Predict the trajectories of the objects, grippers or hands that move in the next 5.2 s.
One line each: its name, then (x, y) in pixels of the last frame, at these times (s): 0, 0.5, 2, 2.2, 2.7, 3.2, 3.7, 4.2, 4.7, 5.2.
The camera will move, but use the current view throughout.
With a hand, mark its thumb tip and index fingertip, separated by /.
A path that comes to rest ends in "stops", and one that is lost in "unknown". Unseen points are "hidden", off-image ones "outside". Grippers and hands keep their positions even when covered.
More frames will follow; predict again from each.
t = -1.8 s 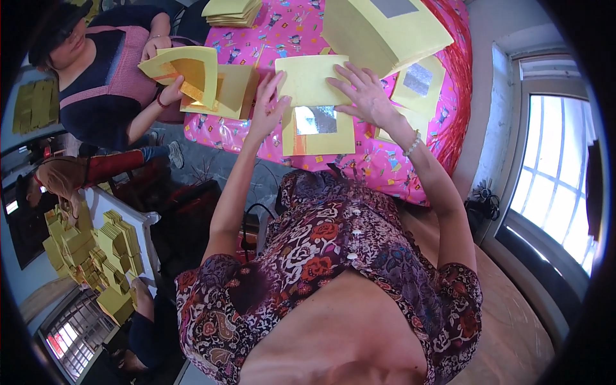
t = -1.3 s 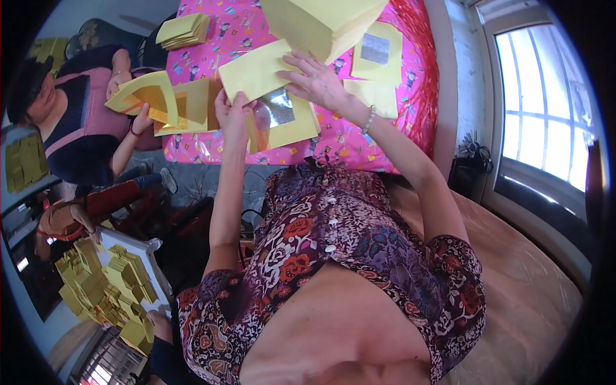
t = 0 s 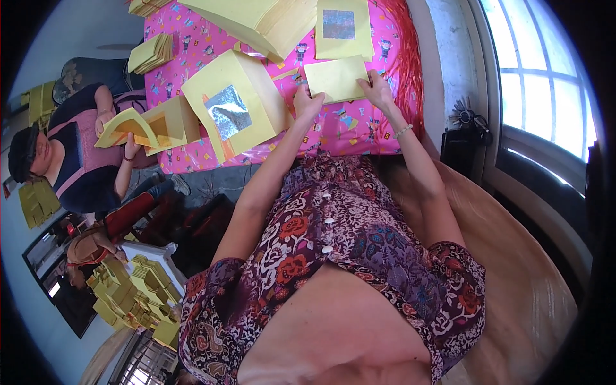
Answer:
yellow joss paper sheets with silver foil: (337, 79) (334, 82) (295, 95) stops
yellow joss paper sheets with silver foil: (227, 110) (227, 110) (214, 111) (218, 110) (219, 110) (215, 109) (216, 109) (209, 113) (199, 124) (203, 127)
left hand: (323, 94)/(313, 87) (322, 96)/(306, 86) (233, 157)/(220, 133) (234, 156)/(224, 133) (229, 154)/(226, 143) (219, 142)/(221, 141) (219, 141)/(222, 142) (212, 149)/(216, 147) (187, 166)/(178, 140) (195, 162)/(190, 144)
right hand: (358, 79)/(365, 77) (355, 83)/(365, 77) (250, 148)/(236, 130) (254, 144)/(240, 130) (246, 134)/(248, 127) (237, 129)/(243, 121) (237, 131)/(242, 123) (235, 137)/(228, 132) (227, 151)/(217, 145) (237, 144)/(206, 139)

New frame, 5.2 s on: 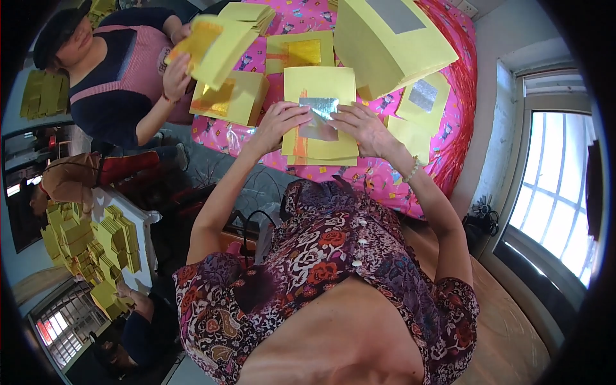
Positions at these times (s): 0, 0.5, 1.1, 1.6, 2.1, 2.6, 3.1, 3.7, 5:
yellow joss paper sheets with silver foil: (319, 111) (319, 99) (315, 88) (316, 94) (316, 82) (317, 80) (318, 83) (318, 87) (320, 90)
left hand: (299, 134)/(311, 116) (301, 128)/(303, 111) (295, 103)/(277, 83) (296, 110)/(278, 94) (296, 95)/(276, 77) (297, 92)/(284, 77) (298, 94)/(285, 79) (301, 101)/(294, 94) (322, 110)/(318, 94)
right hand: (349, 141)/(332, 121) (342, 128)/(340, 116) (343, 103)/(354, 99) (344, 111)/(356, 108) (342, 96)/(354, 100) (344, 91)/(354, 97) (345, 93)/(354, 99) (342, 101)/(352, 98) (341, 110)/(350, 106)

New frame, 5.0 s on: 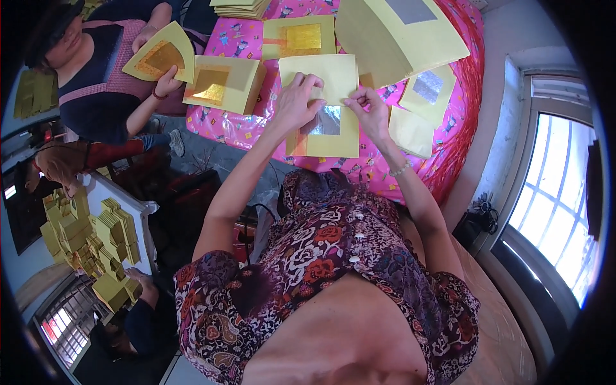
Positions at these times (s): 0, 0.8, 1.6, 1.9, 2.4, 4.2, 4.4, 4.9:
yellow joss paper sheets with silver foil: (320, 80) (315, 80) (314, 81) (316, 84) (327, 76) (433, 120) (423, 122) (418, 125)
left hand: (322, 102)/(318, 85) (307, 102)/(305, 90) (289, 105)/(292, 96) (291, 107)/(289, 97) (302, 97)/(296, 85) (412, 124)/(409, 115) (402, 124)/(397, 116) (399, 129)/(393, 123)
right hand: (343, 102)/(353, 97) (323, 100)/(322, 94) (324, 107)/(321, 98) (325, 110)/(323, 101) (333, 106)/(336, 97) (442, 134)/(442, 133) (434, 136)/(436, 137) (432, 138)/(432, 139)

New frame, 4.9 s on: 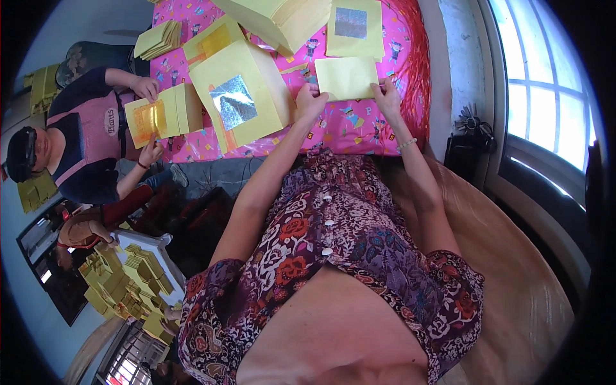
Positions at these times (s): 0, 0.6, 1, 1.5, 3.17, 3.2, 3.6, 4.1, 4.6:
yellow joss paper sheets with silver foil: (346, 78) (342, 81) (337, 79) (332, 84) (296, 103) stops
left hand: (326, 93)/(318, 88) (323, 96)/(316, 91) (319, 94)/(312, 89) (316, 99)/(307, 95) (229, 162)/(219, 140) (230, 163)/(219, 140) (222, 165)/(216, 142) (214, 165)/(212, 145) (209, 157)/(208, 139)
right hand: (371, 83)/(375, 84) (366, 89)/(377, 82) (334, 90)/(340, 66) (329, 96)/(335, 71) (251, 154)/(238, 139) (250, 154)/(238, 140) (241, 147)/(245, 138) (237, 143)/(243, 136) (234, 135)/(242, 128)

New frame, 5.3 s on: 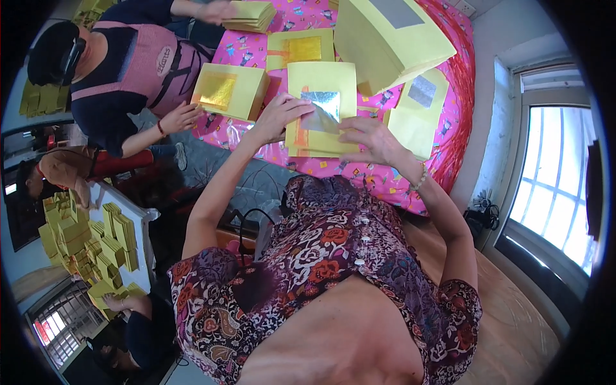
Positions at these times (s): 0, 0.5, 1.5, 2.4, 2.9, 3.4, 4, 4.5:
yellow joss paper sheets with silver foil: (321, 108) (321, 106) (324, 93) (323, 90) (322, 89) (323, 92) (324, 91) (324, 85)
left hand: (304, 128)/(314, 107) (306, 128)/(315, 112) (300, 101)/(298, 100) (295, 93)/(282, 78) (296, 91)/(289, 80) (297, 96)/(289, 86) (297, 92)/(292, 84) (304, 89)/(299, 84)
right hand: (344, 155)/(345, 138) (349, 150)/(336, 120) (357, 101)/(365, 102) (353, 90)/(363, 97) (351, 87)/(361, 95) (352, 93)/(361, 100) (352, 91)/(360, 98) (352, 87)/(362, 94)

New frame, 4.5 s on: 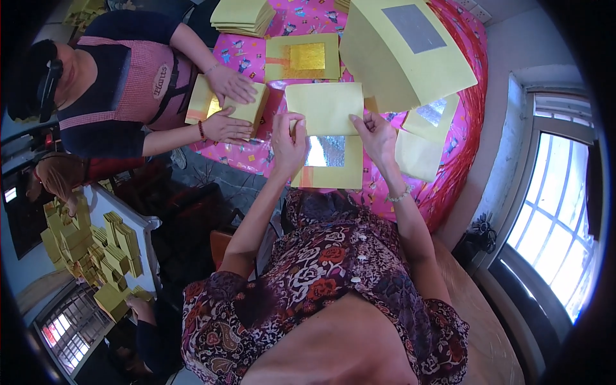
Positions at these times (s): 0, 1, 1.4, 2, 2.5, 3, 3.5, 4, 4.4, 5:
yellow joss paper sheets with silver foil: (324, 109) (325, 115) (324, 113) (325, 117) (321, 112) (320, 115) (321, 117) (321, 118) (326, 116) (338, 114)
left hand: (303, 123)/(298, 116) (320, 135)/(324, 125) (319, 132)/(321, 121) (319, 135)/(321, 122) (316, 131)/(317, 118) (314, 136)/(315, 124) (303, 140)/(306, 129) (298, 141)/(307, 134) (301, 139)/(310, 132) (315, 139)/(322, 129)
right hand: (352, 120)/(362, 126) (337, 135)/(340, 128) (340, 136)/(347, 130) (351, 136)/(360, 132) (328, 135)/(332, 125) (319, 136)/(325, 125) (322, 136)/(328, 127) (324, 141)/(330, 132) (349, 139)/(352, 129) (361, 141)/(360, 128)

